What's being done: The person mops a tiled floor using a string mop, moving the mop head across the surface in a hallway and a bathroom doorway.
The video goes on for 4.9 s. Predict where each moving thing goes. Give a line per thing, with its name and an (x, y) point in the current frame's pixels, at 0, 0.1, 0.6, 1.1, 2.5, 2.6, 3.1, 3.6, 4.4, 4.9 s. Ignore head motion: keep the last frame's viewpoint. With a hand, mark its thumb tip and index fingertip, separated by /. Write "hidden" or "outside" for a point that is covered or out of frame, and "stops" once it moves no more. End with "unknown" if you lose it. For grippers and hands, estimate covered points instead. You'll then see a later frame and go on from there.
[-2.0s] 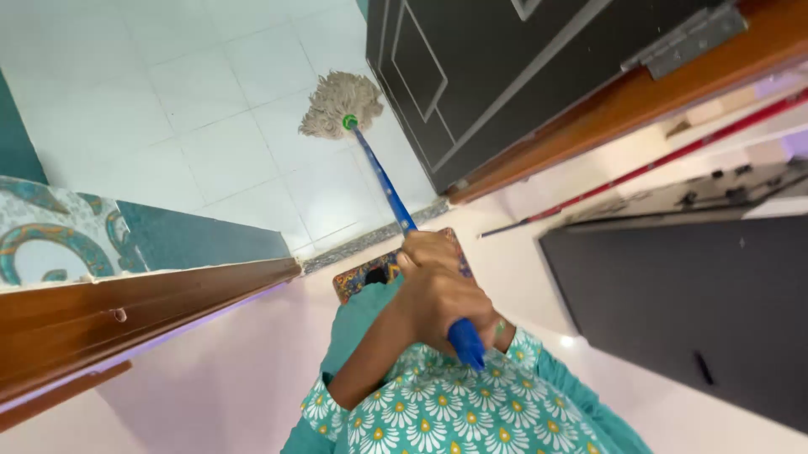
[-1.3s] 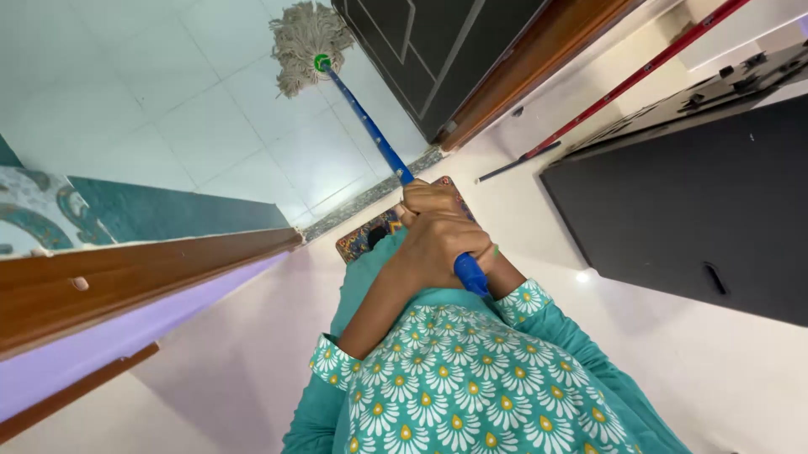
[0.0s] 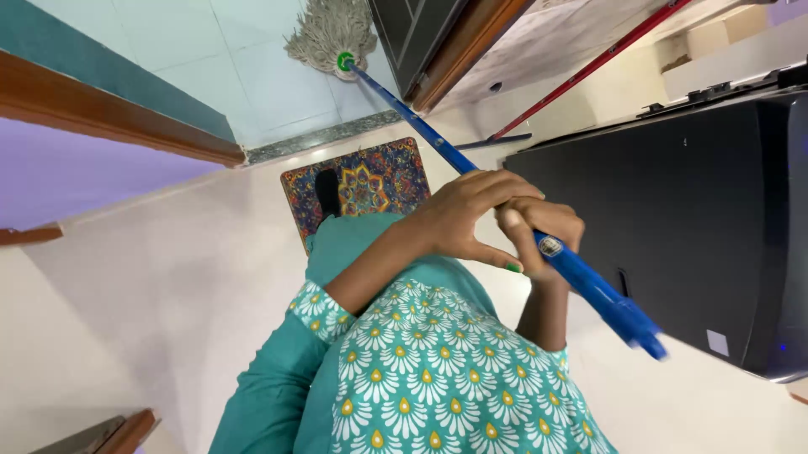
string mop with blue handle: (452, 156) (466, 174) (487, 213) (496, 229) (421, 228) (416, 227) (424, 214) (440, 157) (429, 134) (428, 140)
left hand: (515, 268)/(534, 196) (534, 275)/(549, 220) (537, 267)/(534, 262) (538, 278)/(533, 271) (474, 252)/(466, 245) (471, 250)/(462, 245) (507, 236)/(500, 231) (524, 229)/(521, 221) (507, 204)/(504, 197) (491, 194)/(490, 194)
right hand: (511, 213)/(520, 237) (548, 245)/(557, 274) (580, 276)/(567, 299) (585, 280)/(570, 302) (496, 246)/(502, 261) (492, 247)/(496, 262) (532, 244)/(532, 262) (521, 227)/(521, 247) (575, 220)/(555, 241) (574, 208)/(551, 224)

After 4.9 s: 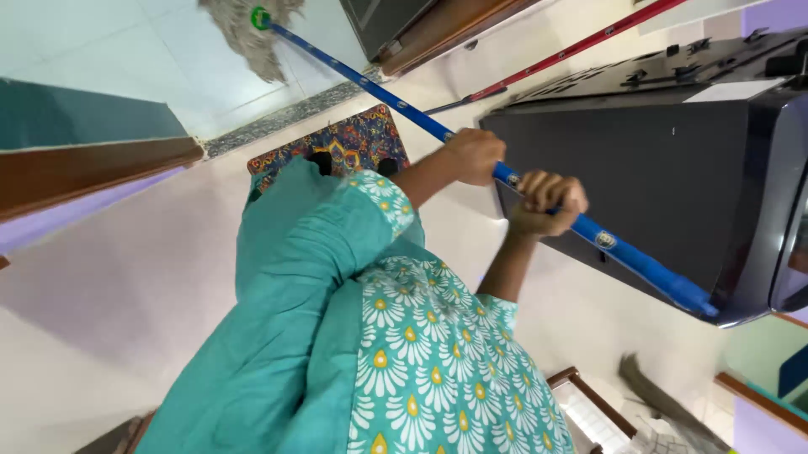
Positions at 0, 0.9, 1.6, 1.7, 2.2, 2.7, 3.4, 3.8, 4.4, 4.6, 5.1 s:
string mop with blue handle: (427, 122) (373, 117) (453, 169) (447, 169) (399, 138) (334, 103) (447, 178) (411, 149) (443, 165) (493, 206) (490, 207)
left hand: (486, 172)/(485, 171) (409, 165)/(404, 157) (496, 232)/(507, 220) (486, 236)/(499, 228) (447, 208)/(451, 188) (373, 164)/(380, 152) (524, 258)/(519, 245) (471, 212)/(471, 198) (507, 238)/(513, 231) (562, 292)/(568, 289) (543, 305)/(544, 296)
right hand: (576, 191)/(553, 205) (429, 192)/(432, 195) (571, 248)/(545, 241) (559, 242)/(530, 239) (465, 212)/(469, 176) (381, 172)/(390, 147) (536, 263)/(535, 248) (478, 214)/(480, 198) (521, 246)/(517, 239) (580, 306)/(573, 297) (559, 312)/(558, 299)

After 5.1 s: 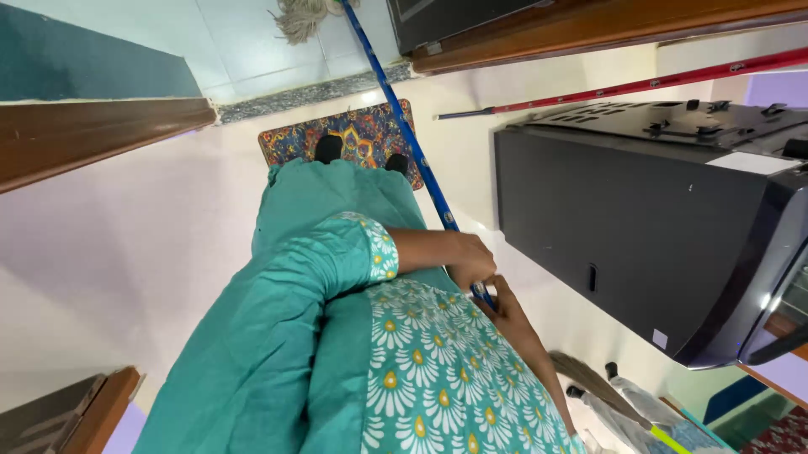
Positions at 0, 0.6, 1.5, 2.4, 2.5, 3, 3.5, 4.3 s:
string mop with blue handle: (427, 177) (384, 70) (392, 135) (425, 257) (435, 270) (446, 286) (428, 231) (394, 58)
left hand: (463, 291)/(468, 282) (401, 152)/(414, 144) (411, 214)/(421, 204) (446, 333)/(448, 321) (458, 359)/(460, 345) (467, 388)/(462, 366) (447, 326)/(447, 311) (424, 161)/(434, 160)
right hand: (475, 299)/(478, 286) (399, 158)/(412, 146) (416, 224)/(425, 207) (453, 354)/(457, 329) (472, 384)/(474, 355) (477, 395)/(483, 369) (457, 331)/(460, 318) (428, 163)/(432, 160)

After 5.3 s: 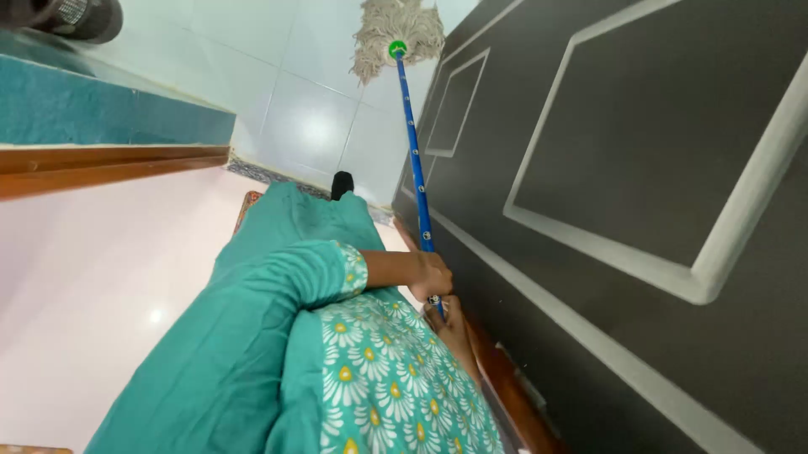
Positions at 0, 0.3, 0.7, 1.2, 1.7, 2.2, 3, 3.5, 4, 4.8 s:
string mop with blue handle: (420, 195) (427, 199) (418, 193) (392, 187) (394, 172) (388, 224) (388, 116) (387, 162) (366, 123) (359, 183)
left hand: (425, 301)/(431, 295) (429, 293)/(430, 285) (421, 285)/(423, 279) (399, 287)/(407, 278) (408, 269)/(410, 256) (409, 317)/(417, 310) (413, 190)/(418, 182) (420, 246)/(429, 234) (403, 201)/(409, 193) (392, 270)/(400, 258)
right hand: (427, 306)/(431, 300) (436, 300)/(436, 300) (437, 300)/(424, 288) (378, 332)/(386, 333) (389, 288)/(379, 288) (408, 354)/(399, 353) (385, 202)/(382, 209) (412, 253)/(407, 268) (370, 224)/(384, 236) (387, 287)/(386, 297)

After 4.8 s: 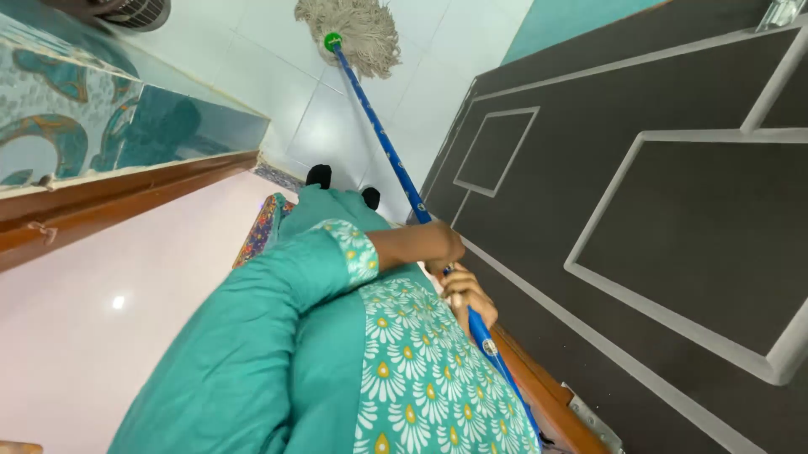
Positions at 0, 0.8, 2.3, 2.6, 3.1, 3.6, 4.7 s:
string mop with blue handle: (409, 189) (378, 152) (285, 85) (291, 105) (267, 76) (249, 73) (303, 94)
left hand: (434, 276)/(438, 263) (412, 227)/(412, 222) (334, 147)/(333, 142) (370, 205)/(369, 194) (330, 160)/(323, 158) (333, 170)/(324, 162) (376, 195)/(367, 193)
right hand: (458, 292)/(452, 302) (429, 239)/(419, 251) (309, 179)/(330, 182) (339, 226)/(364, 233) (293, 179)/(313, 186) (284, 198)/(313, 201) (335, 213)/(354, 224)

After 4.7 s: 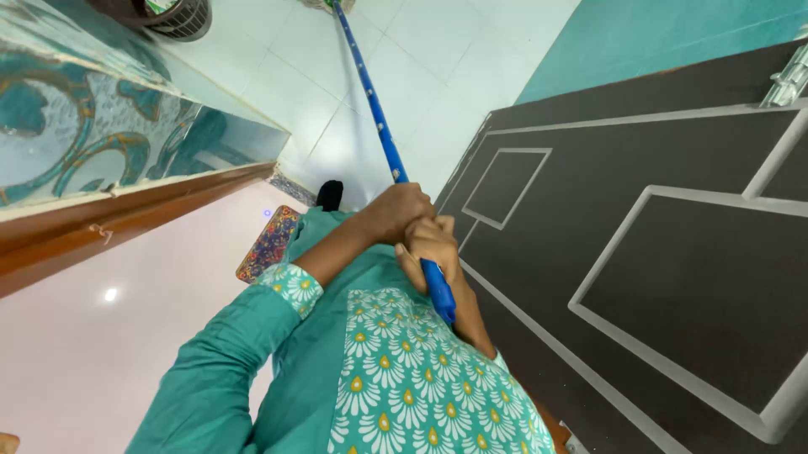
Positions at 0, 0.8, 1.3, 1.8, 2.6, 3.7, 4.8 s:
string mop with blue handle: (381, 130) (408, 154) (399, 149) (412, 162) (421, 171) (432, 149) (459, 169)
left hand: (426, 231)/(418, 227) (448, 305)/(450, 293) (423, 272)/(416, 265) (436, 295)/(430, 284) (436, 308)/(435, 298) (423, 247)/(421, 241) (444, 287)/(449, 277)
right hand: (399, 250)/(416, 264) (435, 316)/(454, 339) (405, 287)/(414, 303) (423, 305)/(430, 322) (425, 317)/(434, 336) (407, 273)/(415, 281) (435, 306)/(443, 318)

